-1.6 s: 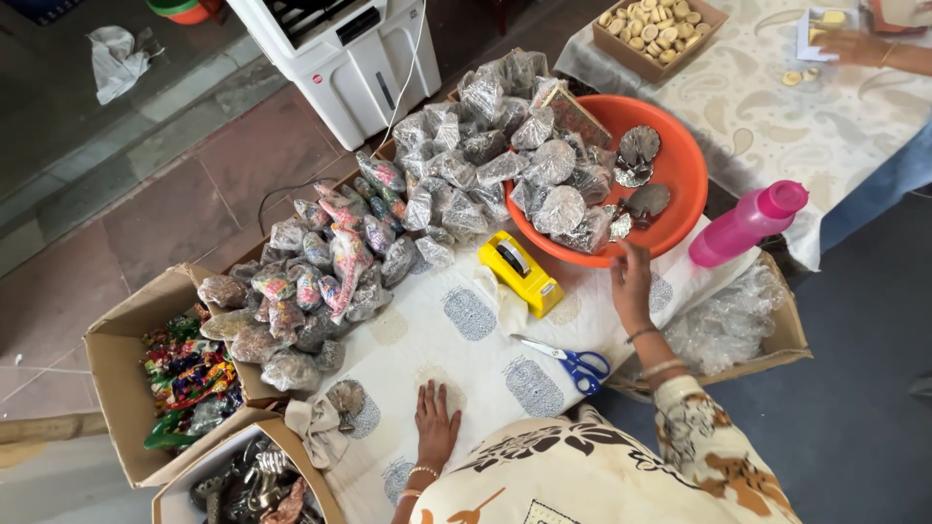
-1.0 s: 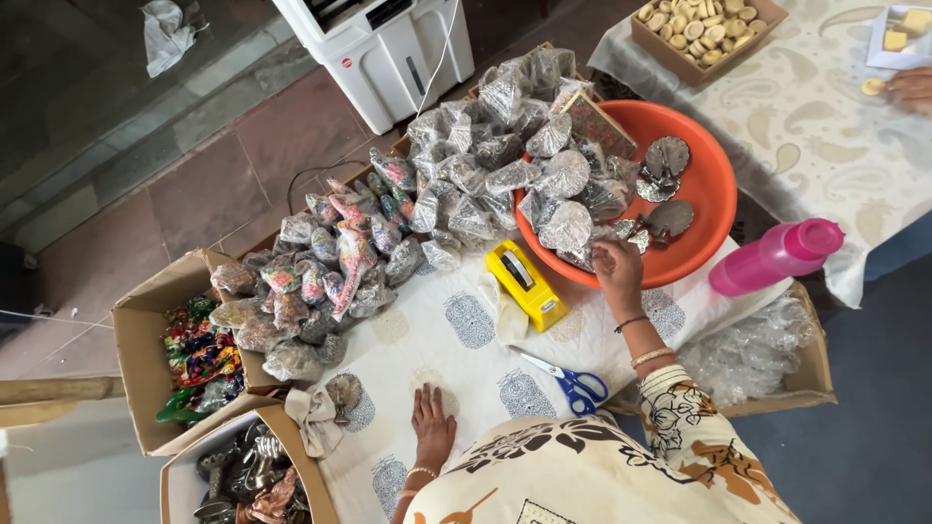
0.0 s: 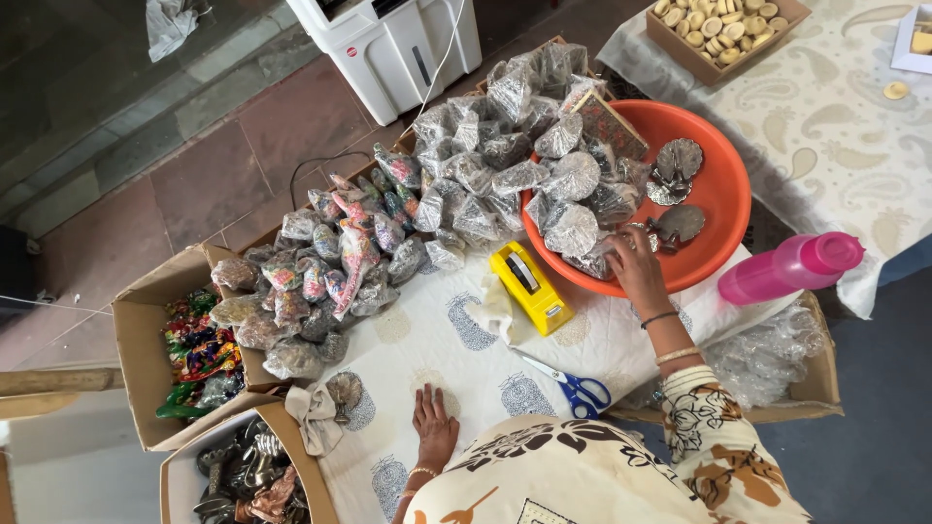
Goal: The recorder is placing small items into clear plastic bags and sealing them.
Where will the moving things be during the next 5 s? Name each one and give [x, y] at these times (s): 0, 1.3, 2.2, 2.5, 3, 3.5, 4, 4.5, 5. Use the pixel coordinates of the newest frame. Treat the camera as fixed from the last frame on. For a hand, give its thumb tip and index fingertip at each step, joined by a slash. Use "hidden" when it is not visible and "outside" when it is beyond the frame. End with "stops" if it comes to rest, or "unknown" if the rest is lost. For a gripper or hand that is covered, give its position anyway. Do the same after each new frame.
right hand: [605, 255]/[606, 241] [620, 257]/[626, 237] [604, 267]/[596, 251] [615, 263]/[610, 250] [592, 267]/[593, 251] [619, 257]/[616, 251] [607, 260]/[604, 247] [664, 272]/[663, 263] [679, 376]/[688, 374]

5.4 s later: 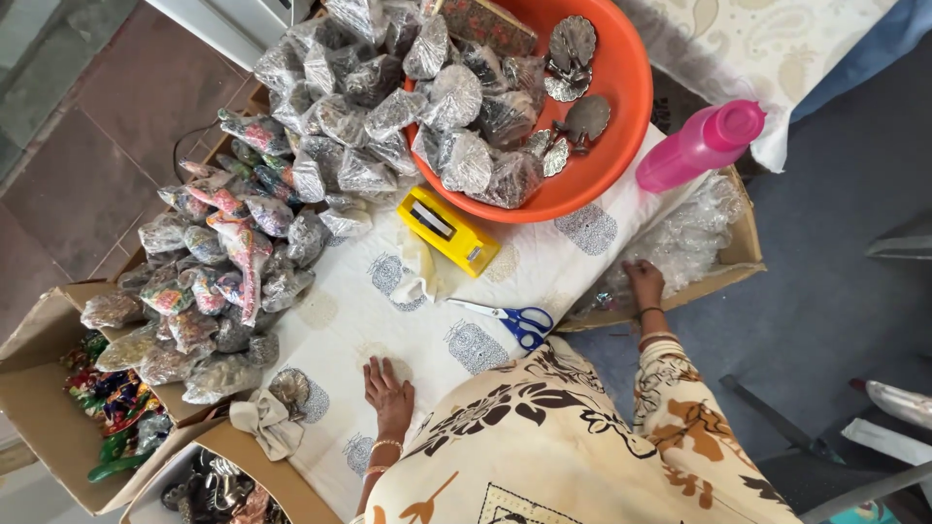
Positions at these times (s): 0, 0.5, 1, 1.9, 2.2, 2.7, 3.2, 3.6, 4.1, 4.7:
clear plastic bag: [648, 262] [668, 280] [532, 313] [493, 306] [478, 299] [481, 301] [491, 316] [475, 328] [473, 342] [465, 331]
left hand: [408, 382]/[383, 356] [405, 367]/[400, 354] [532, 325]/[526, 289] [459, 316]/[460, 310] [445, 313]/[434, 304] [437, 315]/[439, 303] [440, 339]/[427, 301] [459, 334]/[443, 310] [448, 336]/[445, 333] [423, 337]/[421, 334]
right hand: [627, 260]/[637, 261] [698, 259]/[686, 250] [536, 294]/[524, 287] [516, 271]/[512, 264] [538, 249]/[509, 254] [515, 265]/[511, 252] [522, 269]/[521, 253] [476, 307]/[477, 304] [467, 306]/[457, 275] [482, 290]/[480, 285]

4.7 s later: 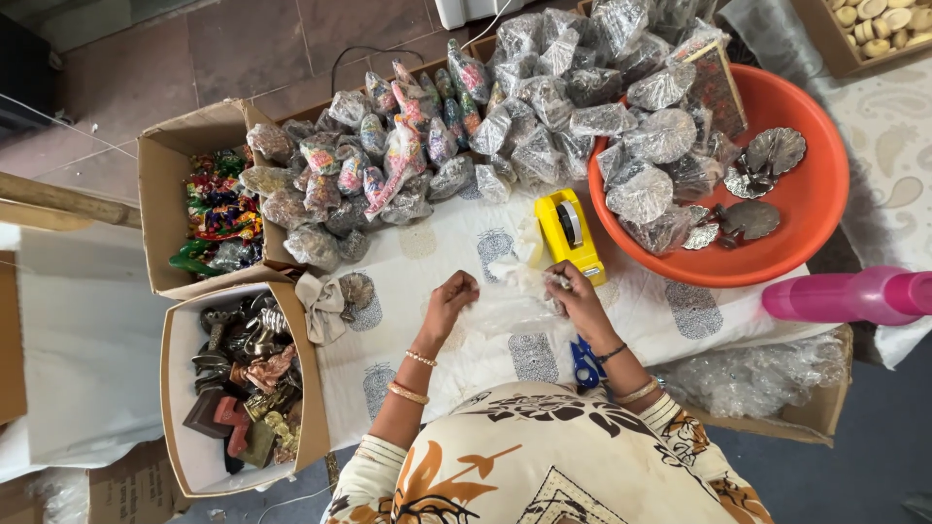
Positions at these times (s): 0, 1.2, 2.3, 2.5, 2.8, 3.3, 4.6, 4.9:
clear plastic bag: [513, 309] [514, 302] [476, 313] [475, 313] [472, 309] [471, 304] [449, 296] [461, 294]
left hand: [475, 292]/[475, 289] [487, 305]/[485, 298] [464, 317]/[465, 303] [455, 319]/[461, 307] [459, 316]/[450, 306] [465, 322]/[467, 321] [443, 305]/[443, 294] [452, 324]/[462, 306]
right hand: [547, 283]/[547, 278] [546, 263]/[540, 274] [484, 310]/[480, 283] [480, 315]/[480, 282] [477, 311]/[482, 281] [480, 299]/[482, 279] [450, 280]/[446, 262] [458, 273]/[462, 271]

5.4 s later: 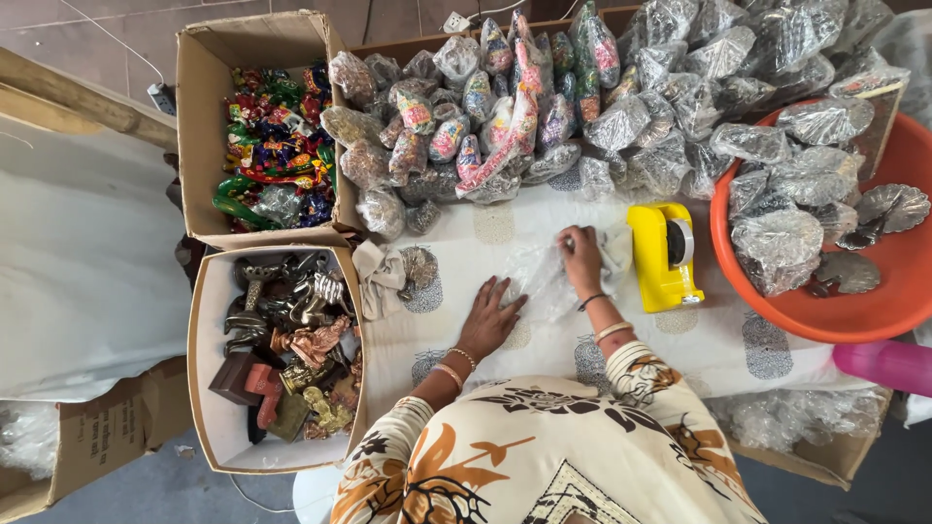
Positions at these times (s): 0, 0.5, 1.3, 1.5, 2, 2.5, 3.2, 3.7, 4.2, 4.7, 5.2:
clear plastic bag: [534, 281] [528, 281] [537, 284] [540, 285] [543, 283] [521, 291] [534, 309] [525, 278] [530, 264] [539, 265] [540, 266]
left hand: [518, 317]/[524, 295] [507, 311]/[500, 308] [547, 316]/[552, 272] [546, 319]/[558, 271] [543, 321]/[551, 275] [503, 341]/[508, 326] [504, 289]/[500, 281] [480, 268]/[488, 269] [482, 267]/[490, 250] [535, 307]/[524, 258] [532, 313]/[527, 260]
right hand: [560, 242]/[561, 238] [546, 315]/[554, 295] [579, 313]/[583, 303] [582, 315]/[584, 309] [545, 299]/[545, 275] [543, 294]/[557, 264] [579, 284]/[574, 289] [553, 282]/[566, 245] [574, 262]/[584, 250] stops

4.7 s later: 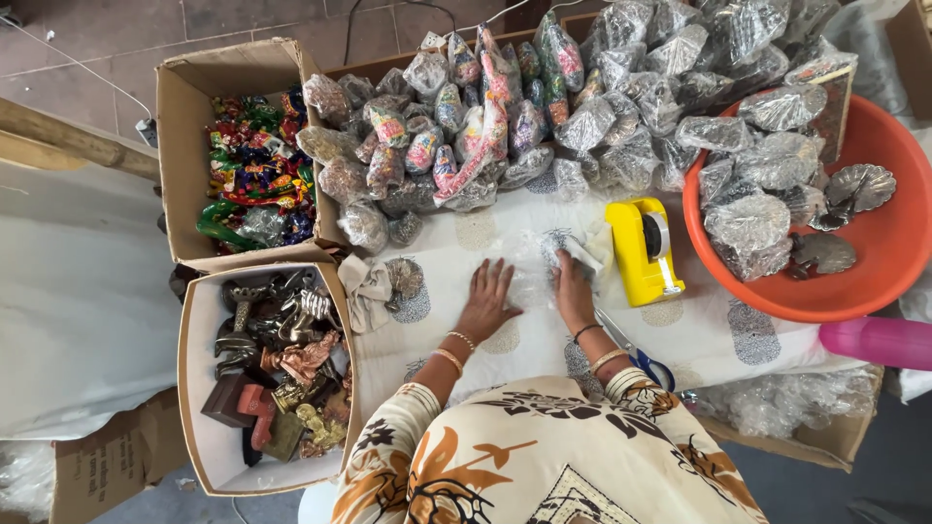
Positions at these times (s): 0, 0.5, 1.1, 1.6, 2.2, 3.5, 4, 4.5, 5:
clear plastic bag: [524, 271] [526, 272] [527, 276] [518, 277] [508, 275] [537, 291] [533, 289] stops
silver metal peacock figurine: [859, 189] [859, 189] [859, 189] [859, 189] [859, 189] [859, 189] [859, 189] [867, 192] [929, 229]
left hand: [523, 313]/[509, 265] [520, 319]/[512, 267] [508, 331]/[509, 291] [522, 322]/[506, 265] [499, 313]/[477, 262] [524, 310]/[512, 268] [526, 316]/[514, 272] stops
right hand: [555, 271]/[562, 249] [562, 269]/[563, 251] [582, 278]/[586, 267] [513, 303]/[525, 260] [519, 302]/[536, 257] [675, 351]/[683, 338] [860, 240]/[889, 235] [879, 201]/[884, 203] outside/[925, 255]

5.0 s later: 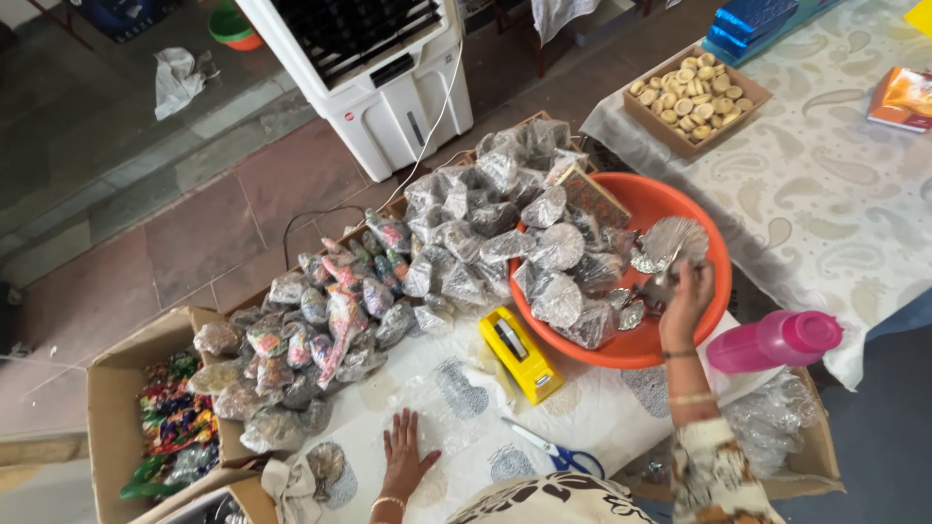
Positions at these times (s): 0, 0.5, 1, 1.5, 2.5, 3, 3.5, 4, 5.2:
clear plastic bag: [449, 416] [435, 432] stops
silver metal peacock figurine: [673, 246] [467, 409] [415, 445] [389, 447] [394, 434] [400, 433] [421, 445] [426, 422] [434, 443]
small white wiping cloth: [488, 377] [488, 377] [488, 377] [464, 404] [433, 423] [391, 415] [396, 418] [443, 420] [548, 369]
left hand: [441, 451]/[412, 410] [432, 442]/[421, 423] [408, 429]/[418, 417] [367, 428]/[392, 416] [396, 423]/[385, 421] [413, 432]/[391, 420] [412, 433]/[412, 415] [409, 427]/[407, 416] [417, 437]/[416, 431]
right hand: [689, 261]/[688, 265] [480, 413]/[485, 411] [421, 460]/[418, 437] [460, 390]/[446, 380] [423, 432]/[419, 418] [405, 454]/[389, 426] [401, 461]/[380, 443] [447, 431]/[439, 412] [559, 375]/[562, 360]

